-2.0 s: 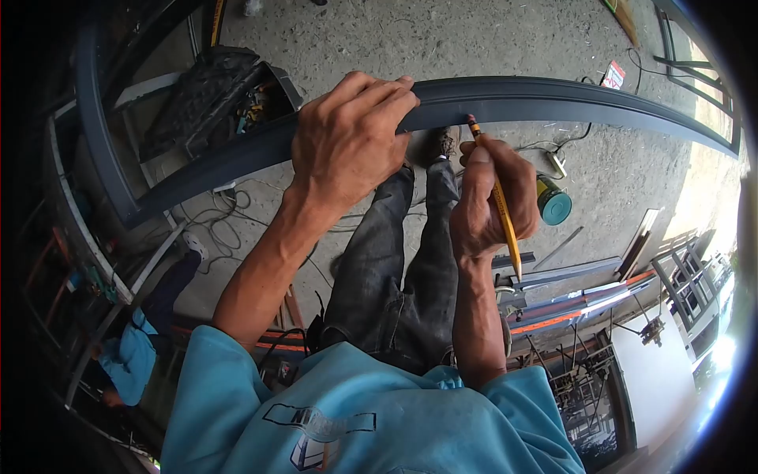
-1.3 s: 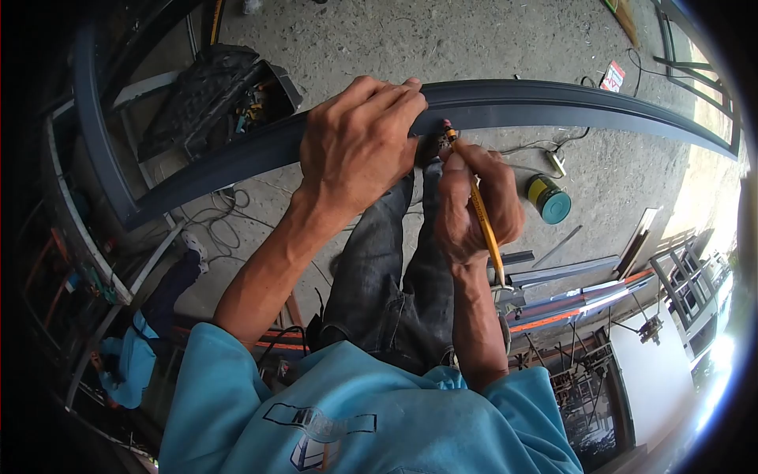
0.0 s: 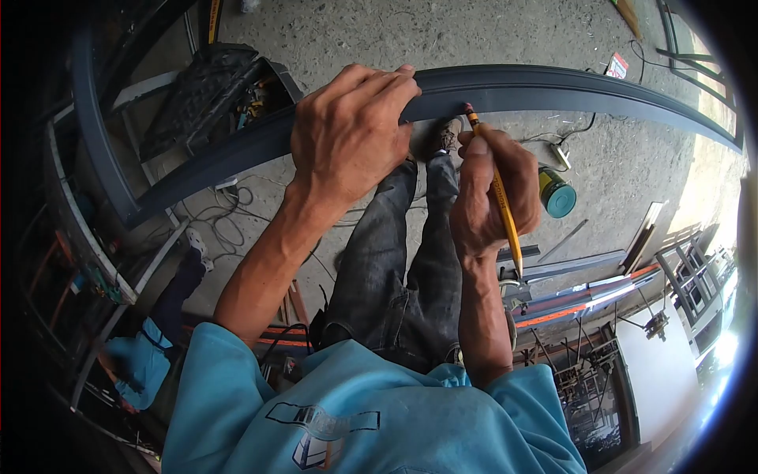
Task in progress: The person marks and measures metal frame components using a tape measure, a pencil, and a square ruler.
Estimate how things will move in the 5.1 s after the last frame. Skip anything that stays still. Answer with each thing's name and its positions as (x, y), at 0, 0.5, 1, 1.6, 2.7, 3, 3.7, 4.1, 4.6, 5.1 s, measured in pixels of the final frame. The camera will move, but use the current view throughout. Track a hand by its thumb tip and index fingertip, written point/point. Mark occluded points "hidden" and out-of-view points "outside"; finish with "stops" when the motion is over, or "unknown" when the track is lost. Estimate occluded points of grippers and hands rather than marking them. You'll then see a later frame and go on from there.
yellow pencil: (500, 193) (525, 215) (522, 251) (574, 186) (537, 176) (540, 171) (528, 184) (525, 181) (520, 189) (519, 181)
left hand: (391, 117)/(413, 85) (426, 135)/(425, 88) (448, 184)/(467, 217) (590, 459)/(655, 418) (458, 131)/(467, 87) (461, 128)/(463, 87) (464, 124)/(459, 88) stops
right hand: (468, 145)/(472, 132) (499, 189)/(489, 175) (483, 240)/(488, 230) (552, 140)/(550, 122) (512, 127)/(510, 112) (514, 122)/(514, 109) (508, 135)/(508, 122) (504, 136)/(509, 123) (499, 145)/(504, 134) (501, 133)/(504, 123)

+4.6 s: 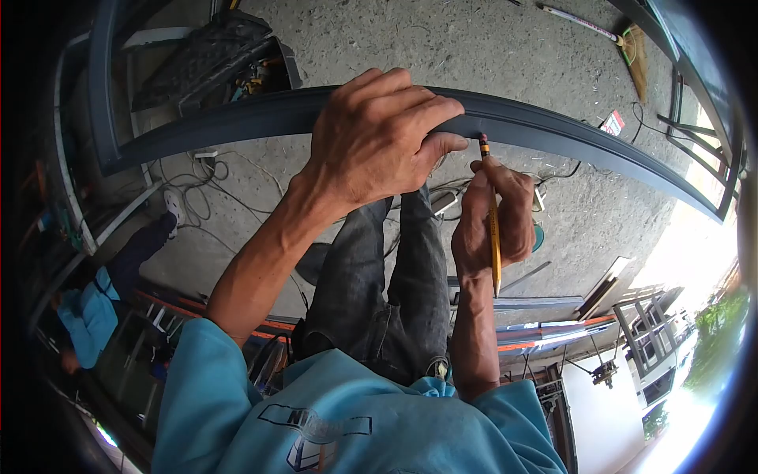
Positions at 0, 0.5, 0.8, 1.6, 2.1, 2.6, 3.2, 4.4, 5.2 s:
yellow pencil: (493, 216) (494, 208) (506, 191) (630, 161) (687, 68) (653, 34) (626, 27) hidden hidden
left hand: (452, 141)/(454, 110) (451, 143)/(455, 111) (454, 142)/(455, 108) (590, 180)/(585, 166) (578, 73)/(554, 38) (508, 66)/(498, 55) (526, 106)/(518, 92) (614, 48)/(582, 29) unknown
right hand: (482, 171)/(489, 161) (486, 160)/(492, 152) (494, 152)/(500, 139) (639, 194)/(673, 189) unknown

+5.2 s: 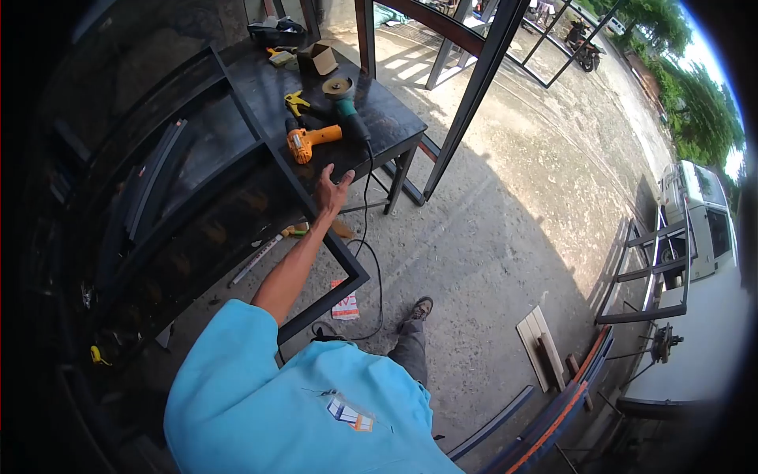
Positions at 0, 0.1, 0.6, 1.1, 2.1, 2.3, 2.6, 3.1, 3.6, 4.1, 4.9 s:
yellow pencil: hidden hidden (520, 238) (489, 196) (409, 107) (401, 106) (401, 108) stops
green angle grinder: (346, 109) (346, 109) (343, 103) (402, 128) (366, 130) stops
left hand: (353, 173)/(329, 165) (379, 158)/(350, 150) (362, 117)/(336, 116) (419, 135)/(402, 135) (363, 153)/(352, 134) (363, 152)/(352, 134) (363, 152)/(351, 134) (364, 153)/(350, 136) (379, 144)/(353, 133) stops
right hand: (422, 420)/(425, 422) (444, 404)/(448, 406) (512, 239)/(509, 245) (404, 106)/(393, 118) (416, 107)/(411, 106) (409, 105)/(403, 106) (409, 105)/(406, 105) stops

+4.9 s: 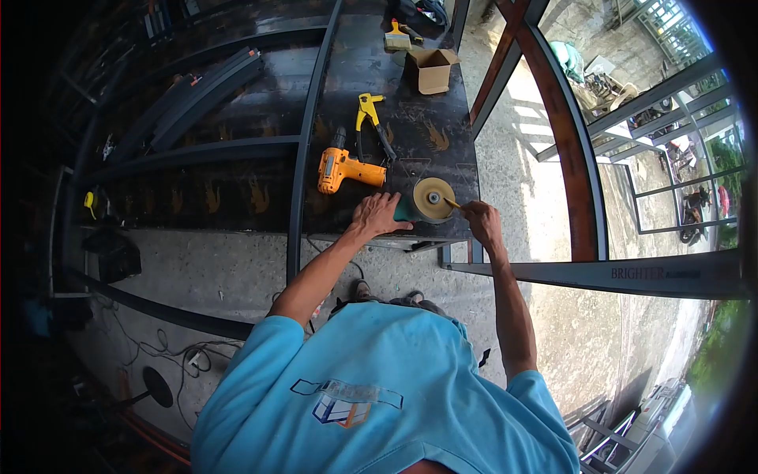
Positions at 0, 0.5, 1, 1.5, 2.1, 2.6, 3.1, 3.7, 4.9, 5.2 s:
yellow pencil: (456, 205) (456, 207) (459, 256) (460, 308) (409, 303) (279, 395) (198, 374) hidden (91, 309) (90, 313)
steel combination square ruler: hidden hidden (110, 209) (110, 209) (110, 209) (110, 209) (110, 209) (105, 205) (84, 288) (84, 287)
left hand: (412, 230)/(394, 194) (412, 230)/(394, 194) (410, 229)/(398, 196) (413, 232)/(392, 203) (350, 374)/(340, 374) (313, 429)/(316, 430) (260, 419)/(264, 420) (183, 397)/(187, 398) (86, 293)/(83, 282) (87, 291)/(84, 283)
right hand: (466, 212)/(465, 209) (463, 209)/(463, 210) (475, 217)/(474, 208) (459, 306)/(454, 297) (406, 310)/(403, 308) (282, 401)/(284, 394) (198, 378)/(202, 375) (116, 215)/(121, 202) (87, 309)/(91, 308) (88, 306)/(93, 310)

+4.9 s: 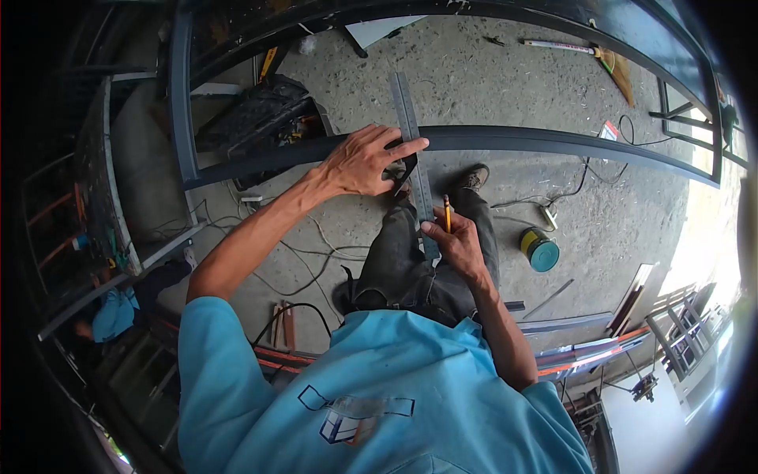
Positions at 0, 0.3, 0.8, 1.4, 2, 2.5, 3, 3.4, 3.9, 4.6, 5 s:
yellow pencil: (448, 214) (509, 222) (499, 207) (480, 196) (474, 194) (473, 188) (472, 181) (472, 228) (578, 112) hidden hidden
steel combination square ruler: (415, 160) (430, 159) (439, 167) (439, 170) (437, 170) (438, 171) (436, 169) (435, 165) (561, 48) outside outside
left hand: (389, 178)/(426, 139) (398, 171)/(433, 144) (407, 175)/(444, 151) (417, 174)/(440, 148) (411, 178)/(439, 148) (413, 174)/(439, 146) (415, 175)/(439, 147) (409, 172)/(438, 148) (434, 155)/(420, 126) (301, 21)/(304, 17) outside
right hand: (425, 225)/(425, 215) (497, 207)/(476, 212) (485, 191)/(488, 179) (467, 181)/(468, 166) (461, 180)/(463, 165) (460, 175)/(461, 159) (459, 172)/(459, 158) (452, 216)/(441, 214) (555, 83)/(548, 84) (552, 188)/(547, 190) (428, 271)/(429, 267)

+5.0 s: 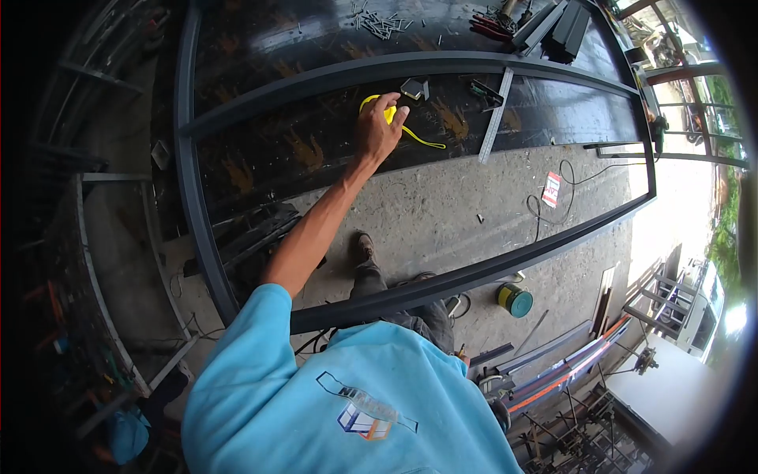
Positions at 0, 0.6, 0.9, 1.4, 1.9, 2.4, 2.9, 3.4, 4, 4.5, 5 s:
yellow pencil: hidden (489, 320) (469, 331) (465, 315) (470, 313) (479, 325) (457, 327) (461, 315) (461, 348) hidden hidden
small gray metal profile piece: (413, 90) (469, 288) (458, 309) (446, 301) (459, 301) (466, 300) (472, 298) (475, 298) (475, 297) (379, 157) (448, 142)
left hand: (404, 109)/(395, 97) (486, 296)/(475, 263) (478, 320)/(466, 295) (472, 307)/(469, 277) (471, 303)/(470, 280) (471, 303)/(470, 281) (469, 305)/(467, 283) (470, 306)/(467, 283) (470, 306)/(468, 283) (419, 183)/(404, 169) (497, 167)/(483, 152)
right hand: (452, 354)/(450, 350) (480, 314)/(481, 300) (462, 312)/(478, 297) (456, 300)/(470, 289) (461, 300)/(474, 288) (469, 313)/(473, 308) (449, 339)/(453, 326) (452, 328)/(457, 313) (456, 339)/(458, 330) (461, 390)/(458, 391) (482, 349)/(479, 348)

